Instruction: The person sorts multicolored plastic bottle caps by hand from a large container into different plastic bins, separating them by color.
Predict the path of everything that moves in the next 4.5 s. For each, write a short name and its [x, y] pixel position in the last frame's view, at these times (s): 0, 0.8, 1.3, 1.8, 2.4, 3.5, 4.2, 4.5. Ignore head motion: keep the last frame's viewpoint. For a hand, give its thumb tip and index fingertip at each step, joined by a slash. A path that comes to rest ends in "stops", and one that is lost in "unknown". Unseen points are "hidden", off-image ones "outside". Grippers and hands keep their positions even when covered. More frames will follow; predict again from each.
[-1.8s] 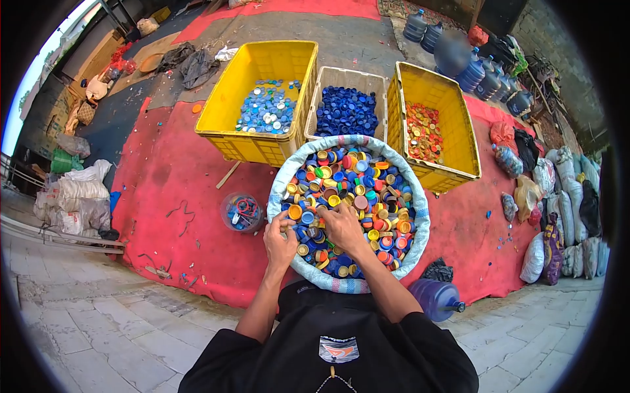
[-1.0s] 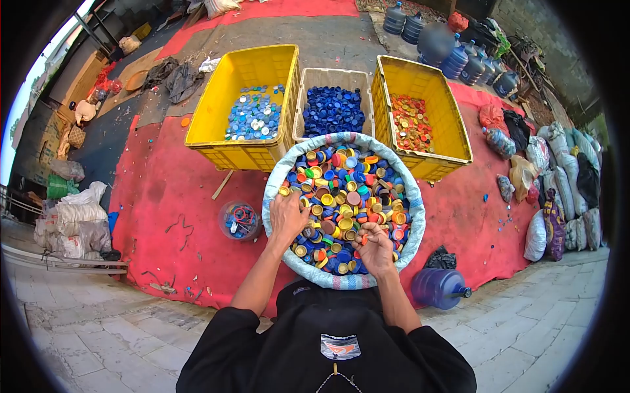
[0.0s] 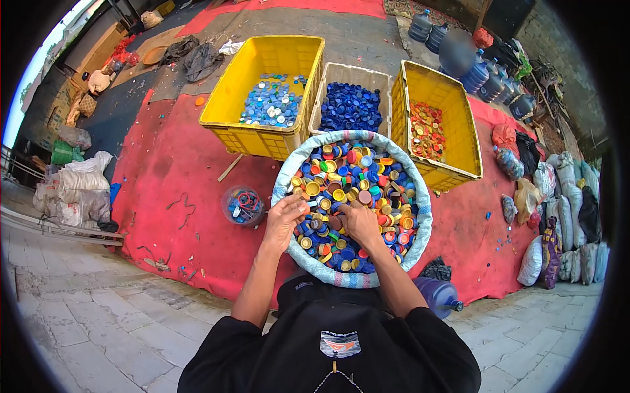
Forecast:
bunch of orange bottle caps: hidden [386, 226] [395, 248] [393, 244] [397, 243] hidden hidden hidden
orange bottle cap: hidden hidden hidden [355, 216] [355, 240] hidden hidden hidden
left hand: [303, 207]/[300, 196] [341, 223]/[337, 218] [350, 218]/[345, 212] [353, 213]/[350, 214] [369, 228]/[373, 225] [467, 122]/[452, 140] [319, 206]/[333, 217] [319, 227]/[325, 225]
right hand: [344, 216]/[344, 211] [390, 227]/[388, 220] [403, 244]/[400, 233] [402, 242]/[399, 229] [389, 245]/[392, 232] [489, 174]/[490, 175] [430, 245]/[436, 234] [391, 226]/[399, 215]

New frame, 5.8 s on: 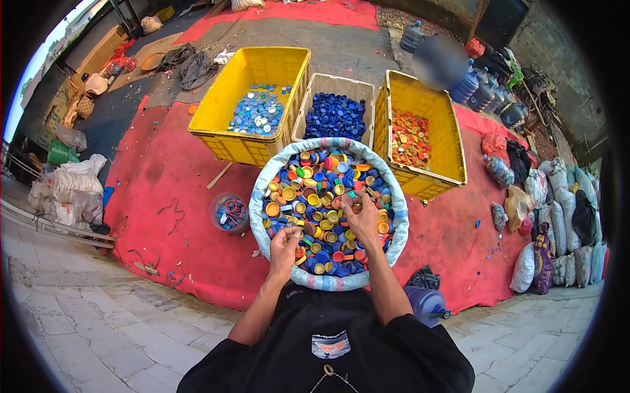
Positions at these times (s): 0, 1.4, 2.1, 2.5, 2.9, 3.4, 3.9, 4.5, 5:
bunch of brown bottle caps: [348, 200] [337, 237] [317, 222] [362, 244] [368, 248] [418, 264] [458, 140] hidden hidden
bunch of brown bottle caps: hidden [286, 190] [288, 214] [289, 227] [305, 227] [398, 242] hidden hidden hidden
left hand: [299, 233]/[300, 230] [283, 189]/[285, 179] [286, 235]/[276, 225] [296, 232]/[288, 217] [297, 216]/[312, 212] [398, 228]/[405, 231] [426, 110]/[417, 121] [307, 211]/[315, 219] [309, 229]/[313, 233]
right hand: [343, 204]/[355, 192] [329, 241]/[335, 235] [316, 220]/[317, 214] [372, 225]/[359, 228] [384, 233]/[363, 228] [434, 257]/[421, 246] [481, 165]/[464, 162] [399, 238]/[399, 226] [394, 232]/[389, 213]

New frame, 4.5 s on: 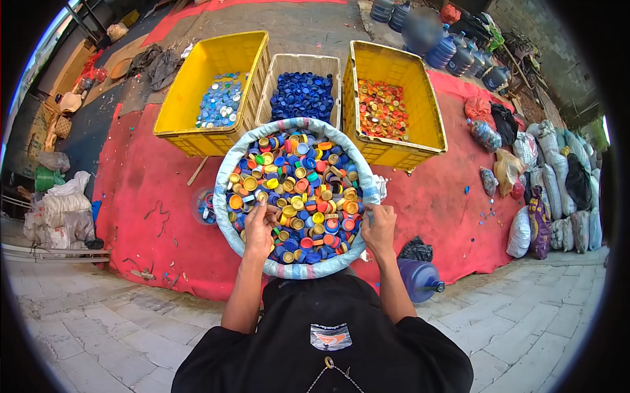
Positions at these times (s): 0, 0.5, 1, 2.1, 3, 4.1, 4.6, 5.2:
bunch of dark blue bottle caps: hidden hidden [323, 214] [343, 240] hidden [334, 239] [315, 219] [308, 129]
bunch of dark blue bottle caps: hidden hidden hidden [288, 240] [247, 243] [291, 245] [269, 223] [272, 125]
left hand: [262, 201]/[272, 208] [269, 219]/[273, 222] [301, 216]/[306, 209] [289, 244]/[288, 233] [262, 237]/[260, 241] [302, 250]/[302, 237] [262, 208]/[280, 207] [242, 111]/[276, 113]
right hand: [369, 218]/[367, 206] [363, 212]/[355, 192] [318, 221]/[324, 202] [339, 229]/[342, 229] [312, 259]/[307, 246] [339, 239]/[330, 221] [321, 221]/[315, 204] [328, 132]/[311, 121]

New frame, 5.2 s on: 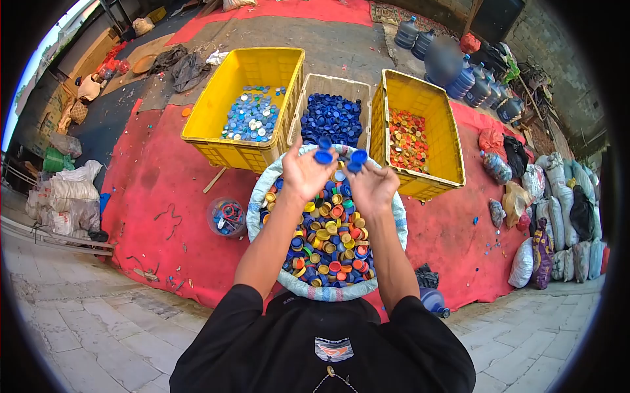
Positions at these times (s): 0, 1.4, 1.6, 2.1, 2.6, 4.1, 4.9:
bunch of light blue bottle caps: hidden hidden [339, 178] [340, 178] [363, 227] [343, 175] [354, 249]
left hand: [297, 135]/[327, 141] [287, 236]/[292, 248] [284, 236]/[288, 244] [272, 236]/[275, 241] [282, 228]/[281, 215] [270, 231]/[271, 235] [297, 193]/[287, 194]
right hand: [378, 167]/[360, 153] [352, 216]/[352, 207] [345, 199]/[338, 183] [346, 196]/[343, 182] [374, 223]/[366, 212] [341, 179]/[344, 168] [362, 236]/[350, 231]

